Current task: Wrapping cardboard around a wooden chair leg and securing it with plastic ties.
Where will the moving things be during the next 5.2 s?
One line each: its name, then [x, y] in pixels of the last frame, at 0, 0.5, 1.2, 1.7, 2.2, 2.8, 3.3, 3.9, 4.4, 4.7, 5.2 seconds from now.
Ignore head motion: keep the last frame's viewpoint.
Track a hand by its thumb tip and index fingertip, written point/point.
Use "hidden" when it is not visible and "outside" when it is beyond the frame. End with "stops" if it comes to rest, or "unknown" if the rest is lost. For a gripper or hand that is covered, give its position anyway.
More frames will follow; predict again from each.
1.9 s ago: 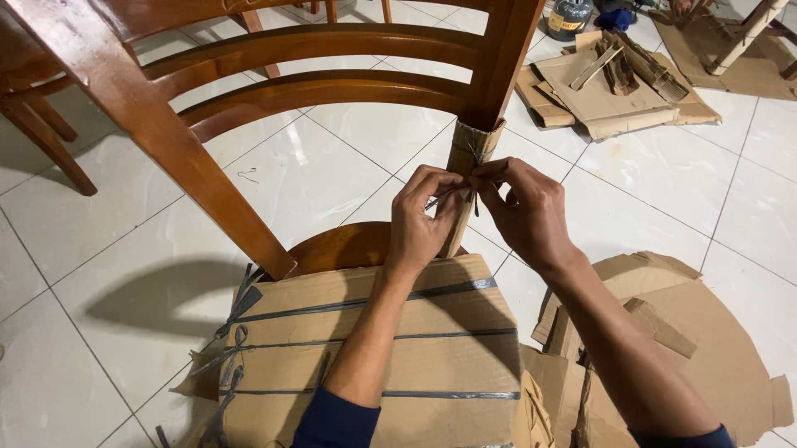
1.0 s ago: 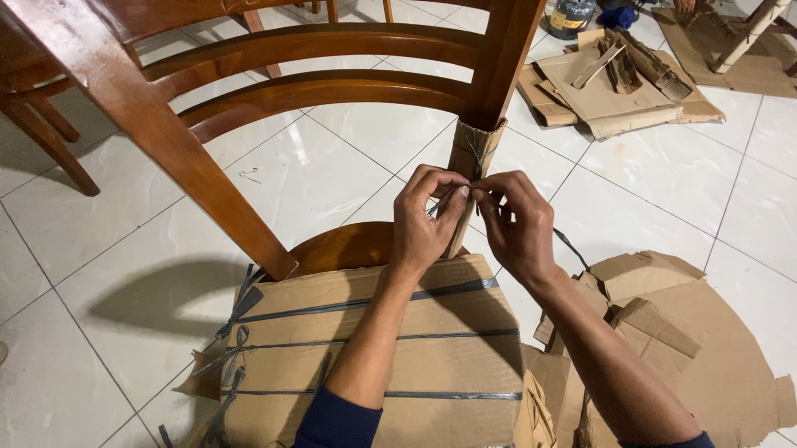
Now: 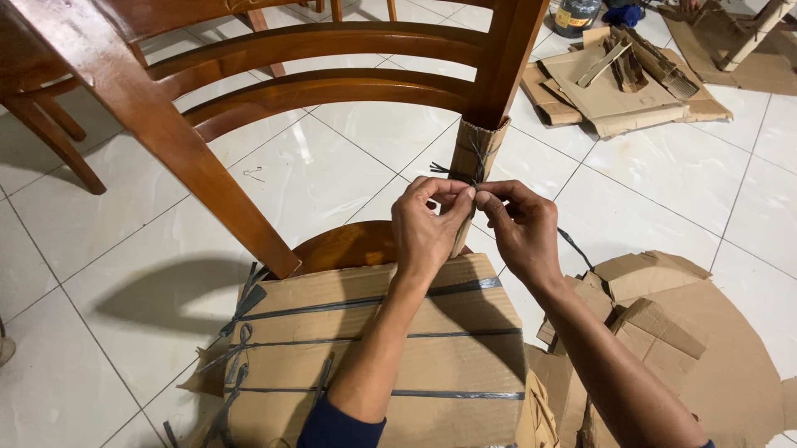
gray plastic tie: hidden hidden hidden hidden hidden hidden hidden outside [493, 290] [485, 197] [452, 199]
left hand: [471, 195]/[465, 192] [467, 204]/[464, 200] [467, 207]/[464, 203] [446, 194]/[441, 191] [549, 304]/[545, 304] outside outside outside [421, 321]/[427, 303] [434, 193]/[442, 204] [435, 196]/[439, 194]
right hand: [477, 196]/[476, 191] [469, 188]/[477, 189] [477, 189]/[477, 181] [498, 232]/[505, 221] [439, 302]/[448, 302] [362, 384]/[357, 372] [285, 404]/[276, 398] [274, 429]/[269, 439] [505, 254]/[491, 241] [476, 200]/[472, 200] [507, 218]/[497, 211]

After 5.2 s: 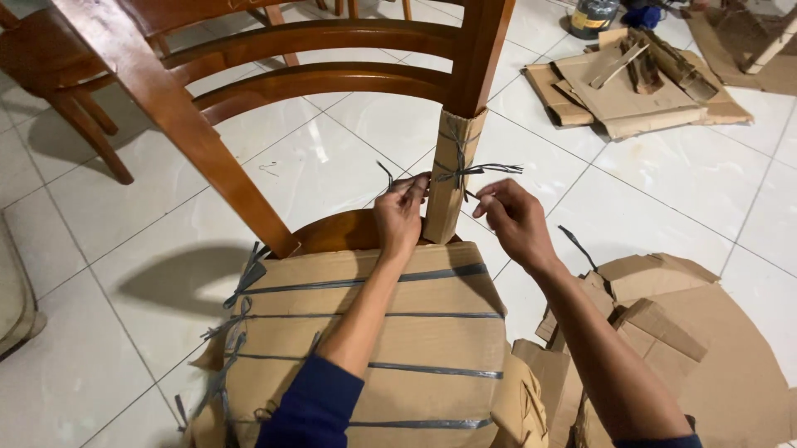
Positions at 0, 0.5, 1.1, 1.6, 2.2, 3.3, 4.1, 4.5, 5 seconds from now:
gray plastic tie: [436, 184] [433, 203] [433, 224] [438, 210] [439, 199] [443, 199] [442, 192] [445, 203] [444, 205]
left hand: [421, 181]/[426, 180] [421, 210]/[423, 205] [439, 243]/[442, 247] [435, 208]/[438, 212] [417, 187]/[421, 195] [405, 184]/[411, 190] [445, 196]/[439, 210] [444, 204]/[442, 204] [439, 209]/[445, 200]
right hand: [484, 201]/[476, 195] [477, 229]/[464, 219] [439, 218]/[425, 212] [453, 219]/[445, 219] [459, 205]/[452, 206] [462, 201]/[458, 198] [446, 210]/[444, 209] [458, 195]/[455, 208] [451, 207]/[453, 211]

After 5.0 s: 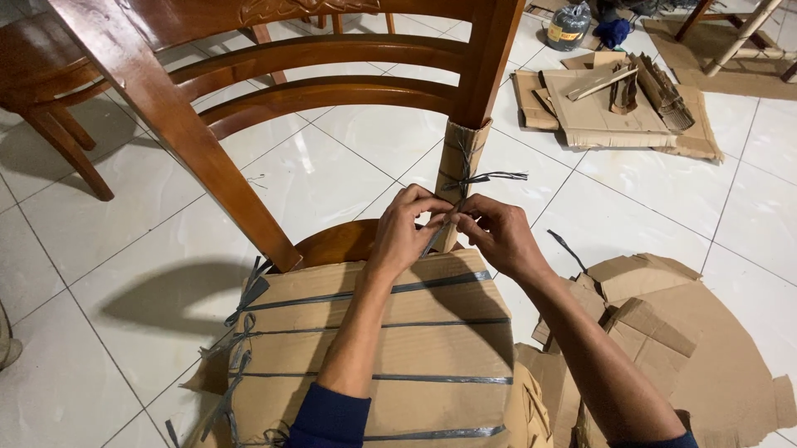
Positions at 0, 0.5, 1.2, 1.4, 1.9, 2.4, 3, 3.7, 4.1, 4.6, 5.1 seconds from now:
gray plastic tie: hidden hidden hidden hidden hidden hidden hidden [224, 386] [523, 279] [475, 233] [430, 233]
left hand: [441, 220]/[448, 212] [445, 214]/[443, 214] [443, 209]/[440, 211] [439, 208]/[437, 210] [418, 250]/[413, 242] outside outside [216, 365]/[217, 357] [402, 234]/[406, 224] [422, 201]/[419, 190] [411, 218]/[394, 200]
right hand: [456, 219]/[458, 222] [457, 207]/[459, 210] [470, 216]/[475, 222] [467, 224]/[472, 229] [380, 345]/[389, 343] outside outside [229, 434]/[239, 440] [527, 219]/[522, 216] [449, 210]/[447, 214] [479, 253]/[469, 234]

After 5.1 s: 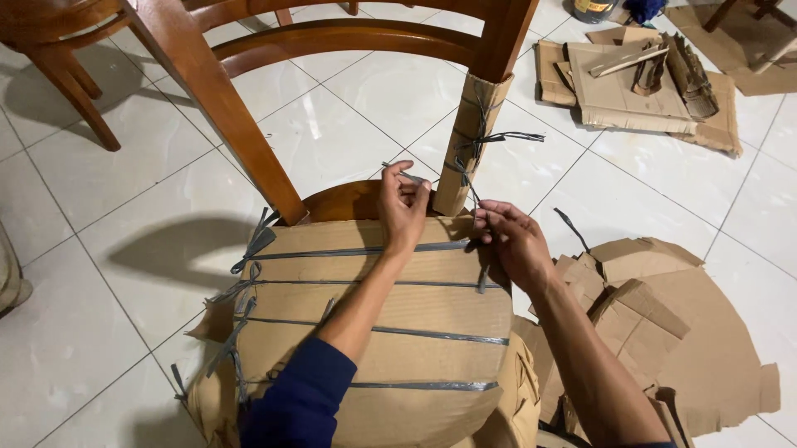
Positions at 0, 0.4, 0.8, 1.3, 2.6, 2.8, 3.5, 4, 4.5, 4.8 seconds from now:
gray plastic tie: [442, 199] [444, 208] [441, 199] [416, 199] [419, 203] [421, 200] [428, 201] [426, 192] [419, 202] [430, 202]
left hand: [423, 183]/[407, 163] [430, 196]/[420, 174] [433, 213]/[431, 185] [439, 221]/[451, 201] [427, 207]/[430, 205] [426, 204]/[429, 204] [95, 411]/[101, 396] [423, 189]/[425, 174] [411, 196]/[423, 187] [436, 211]/[433, 199]
right hand: [491, 221]/[482, 203] [464, 229]/[456, 217] [441, 203]/[442, 202] [421, 209]/[419, 208] [435, 204]/[427, 198] [426, 204]/[421, 209] [428, 209]/[430, 217] [412, 206]/[420, 214] [422, 197]/[421, 203] [422, 207]/[414, 201]

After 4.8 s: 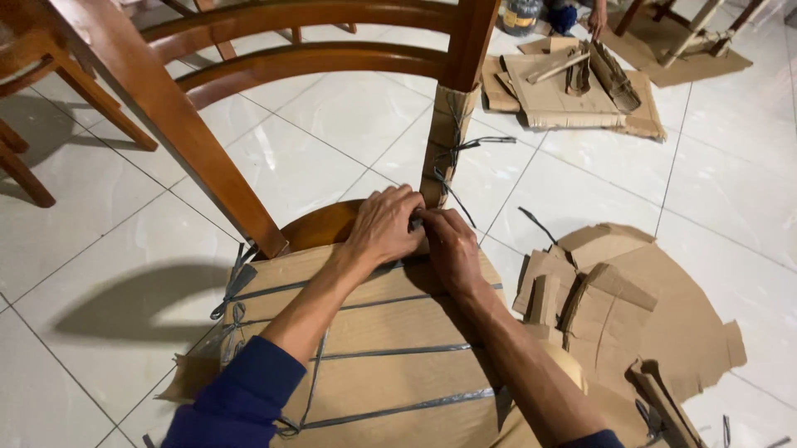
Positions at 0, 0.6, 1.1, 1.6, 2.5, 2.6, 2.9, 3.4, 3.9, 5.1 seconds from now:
gray plastic tie: [418, 218] [421, 220] [427, 205] [430, 208] [442, 214] [444, 215] [443, 213] [431, 213] [430, 219] [447, 211]
left hand: [422, 226]/[417, 214] [422, 203]/[418, 225] [396, 198]/[402, 201] [380, 189]/[382, 196] [444, 208]/[445, 207] [444, 208]/[446, 207] [438, 205]/[441, 206] [404, 191]/[411, 195] [408, 205]/[414, 215] [440, 213]/[439, 206]
right hand: [415, 223]/[407, 219] [427, 220]/[420, 224] [458, 206]/[451, 208] [467, 205]/[460, 210] [448, 218]/[448, 204] [445, 217]/[448, 202] [449, 213]/[448, 207] [450, 209]/[450, 207] [445, 214]/[443, 209] [443, 215]/[437, 207]

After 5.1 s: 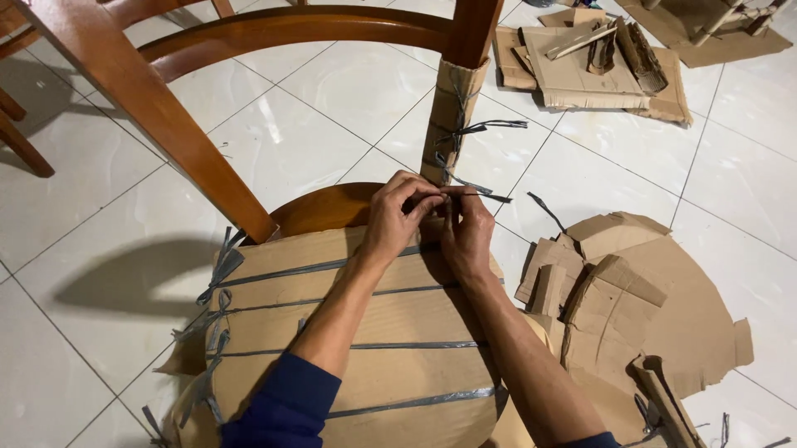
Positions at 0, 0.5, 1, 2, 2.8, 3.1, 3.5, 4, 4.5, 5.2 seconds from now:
gray plastic tie: [450, 195] [441, 197] [439, 198] [442, 200] [429, 198] [431, 200] [443, 200] [445, 201] [443, 199] [432, 192]
left hand: [442, 197]/[441, 189] [427, 198]/[435, 186] [427, 200]/[434, 192] [428, 198]/[435, 191] [388, 168]/[404, 187] [414, 177]/[421, 199] [437, 195]/[429, 201] [431, 198]/[439, 204] [435, 197]/[435, 197] [400, 193]/[398, 195]
right hand: [445, 199]/[439, 191] [438, 198]/[432, 193] [439, 195]/[441, 190] [437, 201]/[435, 188] [470, 187]/[456, 192] [472, 189]/[461, 193] [474, 189]/[465, 193] [466, 190]/[460, 198] [453, 195]/[449, 196] [453, 183]/[452, 190]

